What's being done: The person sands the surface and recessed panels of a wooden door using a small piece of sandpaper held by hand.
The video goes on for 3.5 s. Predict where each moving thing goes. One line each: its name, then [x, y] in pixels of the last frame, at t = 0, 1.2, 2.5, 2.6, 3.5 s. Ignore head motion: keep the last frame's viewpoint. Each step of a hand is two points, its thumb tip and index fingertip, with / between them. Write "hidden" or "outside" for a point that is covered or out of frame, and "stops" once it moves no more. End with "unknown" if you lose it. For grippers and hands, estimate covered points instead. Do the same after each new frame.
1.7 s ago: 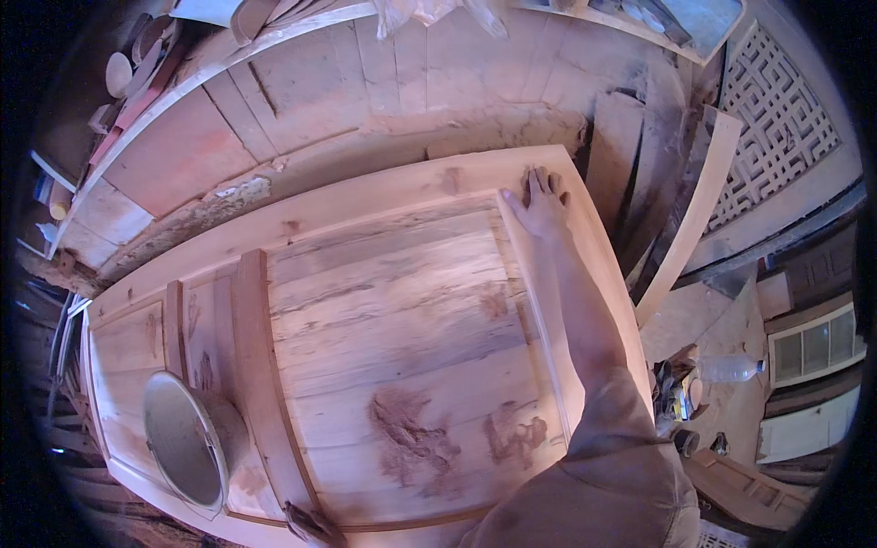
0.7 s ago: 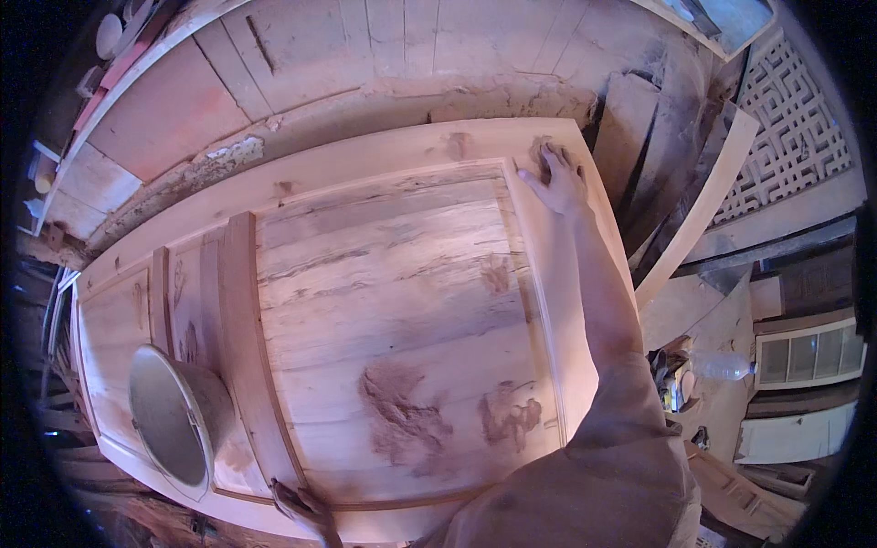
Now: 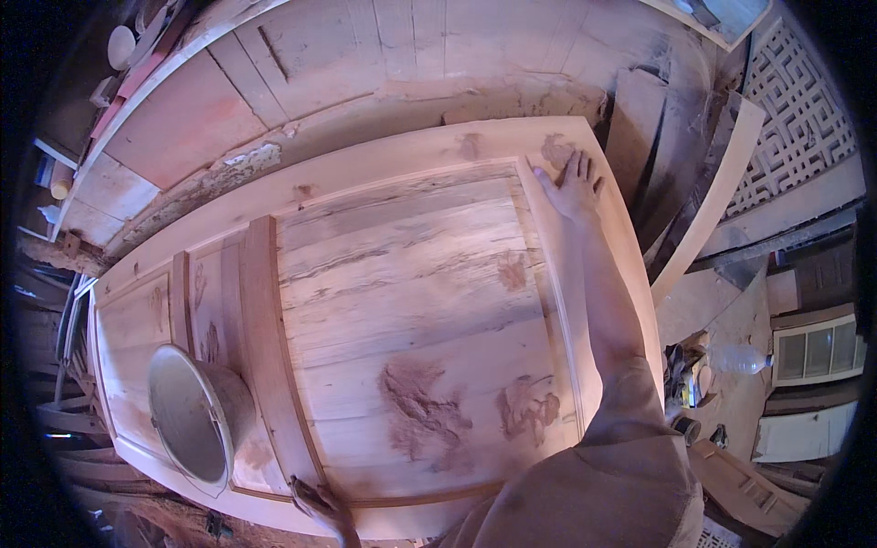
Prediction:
left hand: [317, 487]/[296, 482] [315, 485]/[293, 480] [302, 451]/[272, 451] [307, 448]/[277, 446] outside
right hand: [536, 171]/[578, 149] [592, 196]/[598, 208] [637, 412]/[652, 411] [640, 411]/[655, 409] [632, 425]/[629, 416]

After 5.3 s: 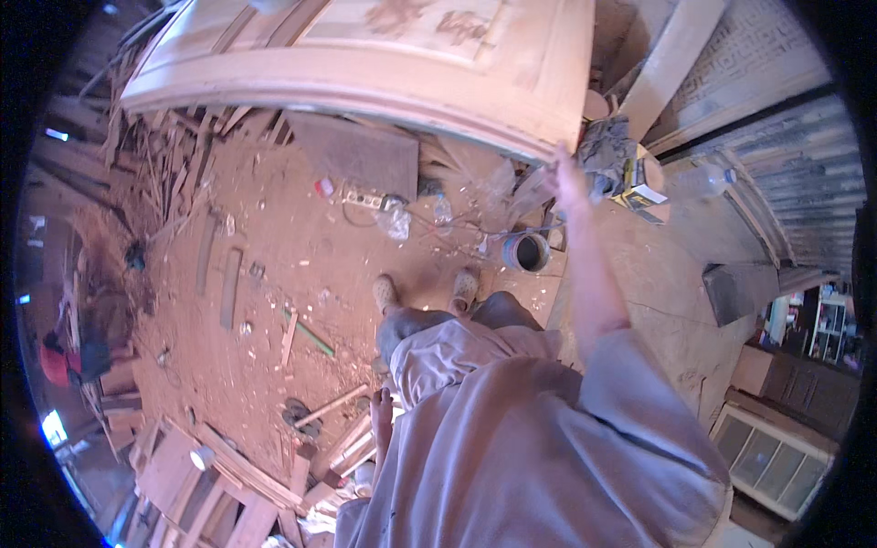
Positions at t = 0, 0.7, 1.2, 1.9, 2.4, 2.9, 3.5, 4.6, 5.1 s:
left hand: [383, 388]/[384, 389] [387, 313]/[384, 310] [428, 346]/[422, 346] [455, 360]/[452, 366] [439, 374]/[437, 371] [475, 419]/[479, 423] [442, 414]/[441, 421] [390, 237]/[384, 239] [394, 176]/[400, 185]
right hand: [563, 143]/[550, 155] [516, 304]/[525, 297] [499, 305]/[507, 301] [529, 289]/[534, 286] [598, 158]/[575, 173] [568, 154]/[558, 169] [558, 165]/[549, 178] [572, 167]/[589, 161] [575, 166]/[576, 168]

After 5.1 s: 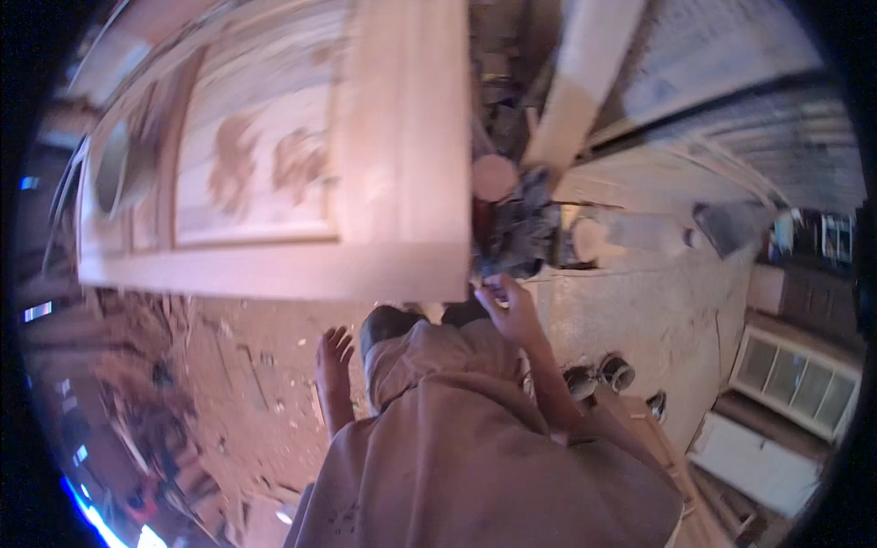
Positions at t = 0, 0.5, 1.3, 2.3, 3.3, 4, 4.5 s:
left hand: [321, 337]/[332, 327] [327, 298]/[335, 291] [317, 324]/[324, 321] [363, 295]/[373, 289] [238, 343]/[238, 336] [279, 366]/[284, 364] [257, 358]/[264, 357]
right hand: [482, 292]/[488, 284] [499, 186]/[531, 153] [471, 211]/[503, 191] [493, 193]/[526, 168] [373, 261]/[406, 249] [406, 242]/[442, 231] [400, 248]/[421, 238]

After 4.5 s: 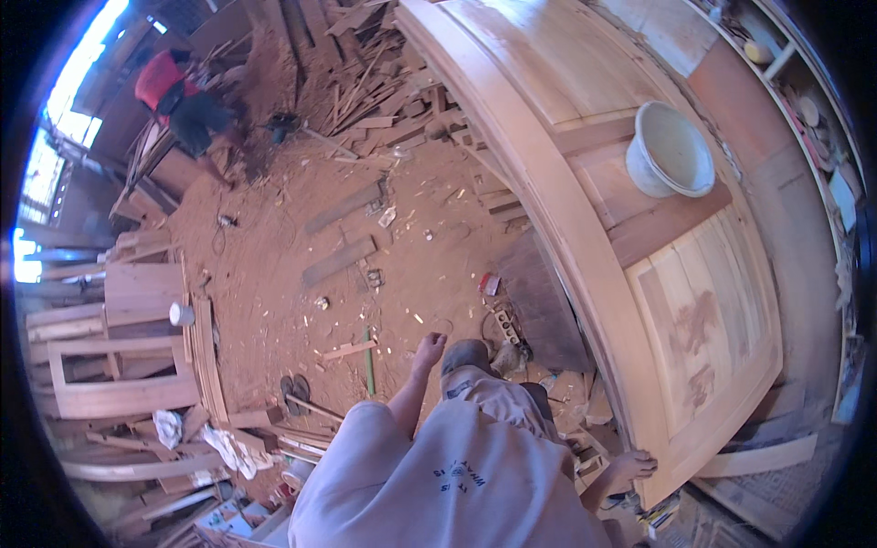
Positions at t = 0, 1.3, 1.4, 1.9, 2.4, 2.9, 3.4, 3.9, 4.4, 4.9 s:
metal putty knife: hidden hidden hidden hidden hidden [387, 465] [387, 465] [387, 465] [387, 467] [398, 410]
left hand: [444, 336]/[441, 337] [568, 292]/[566, 289] [564, 291]/[567, 290] [545, 256]/[541, 255] [550, 224]/[541, 234] [585, 247]/[584, 231] [495, 353]/[513, 341] [406, 368]/[414, 358] [387, 348]/[387, 339] [395, 347]/[391, 354]
right hand: [647, 455]/[656, 462] [567, 477]/[577, 487] [562, 485]/[571, 495] [613, 516]/[612, 518] [504, 457]/[495, 455] [482, 435]/[471, 430] [369, 431]/[359, 424] [386, 444]/[375, 450] [384, 450]/[379, 452] [382, 403]/[392, 401]

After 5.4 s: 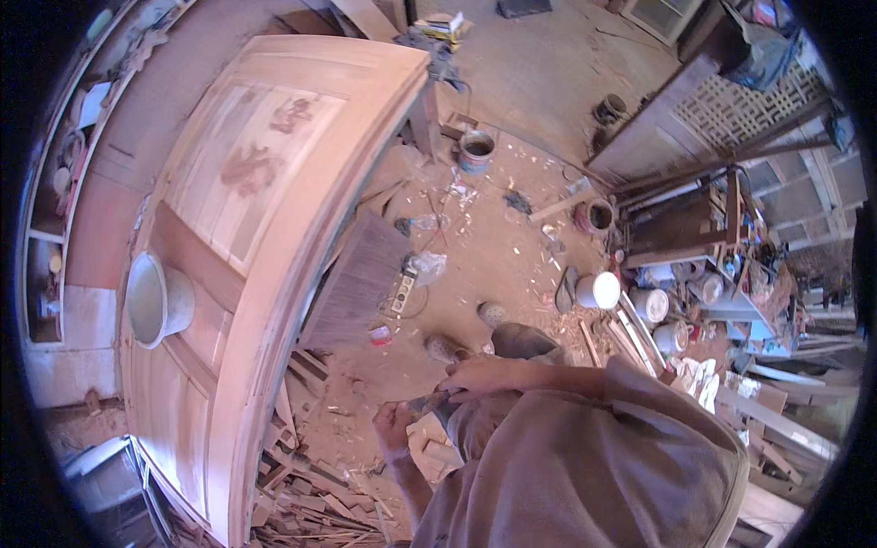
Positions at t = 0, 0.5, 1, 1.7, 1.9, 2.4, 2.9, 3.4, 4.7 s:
metal putty knife: [428, 403] [415, 217] [428, 195] [356, 165] [359, 170] [447, 175] [371, 165] [399, 154] [359, 165]
left hand: [403, 404]/[407, 408] [283, 385]/[303, 388] [365, 323]/[381, 325] [346, 288]/[362, 283] [353, 281]/[366, 277] [372, 301]/[387, 303] [360, 294]/[374, 290] [375, 303]/[387, 298] [361, 350]/[374, 342]
right hand: [454, 402]/[445, 391] [422, 231]/[422, 236] [416, 197]/[420, 202] [368, 176]/[375, 177] [367, 181]/[373, 186] [460, 190]/[461, 185] [378, 174]/[387, 192] [415, 159]/[414, 163] [364, 155]/[378, 142]

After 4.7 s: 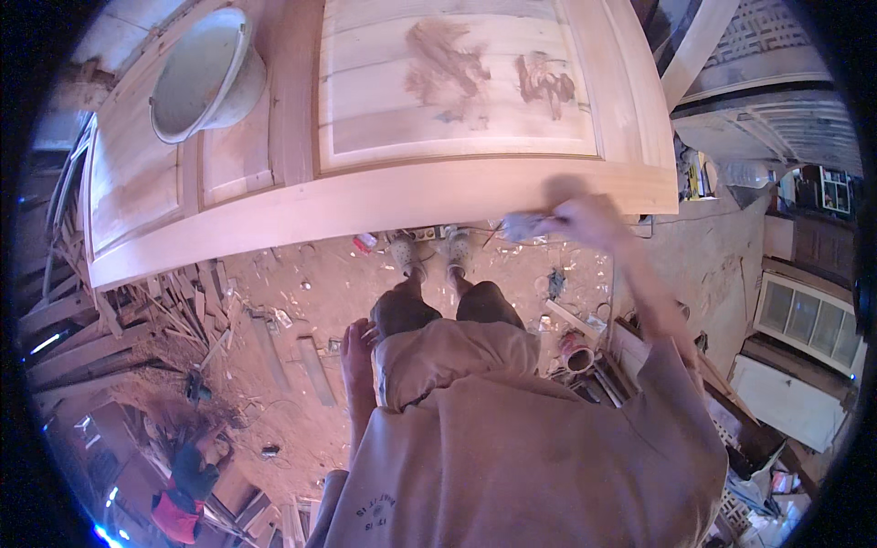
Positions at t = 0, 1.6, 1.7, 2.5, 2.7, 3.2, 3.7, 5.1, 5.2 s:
metal putty knife: [529, 226] [566, 134] [569, 127] [576, 106] [527, 43] [546, 111] [520, 91] [571, 147] [565, 144]
left hand: [352, 325]/[366, 320] [338, 195]/[328, 197] [337, 196]/[328, 199] [336, 198]/[332, 197] stops
right hand: [543, 228]/[562, 226] [579, 154]/[567, 129] [583, 148]/[570, 122] [593, 126]/[578, 102] [537, 59]/[530, 44] [566, 125]/[548, 101] [528, 107]/[519, 92] [592, 169]/[573, 143] [579, 167]/[565, 139]

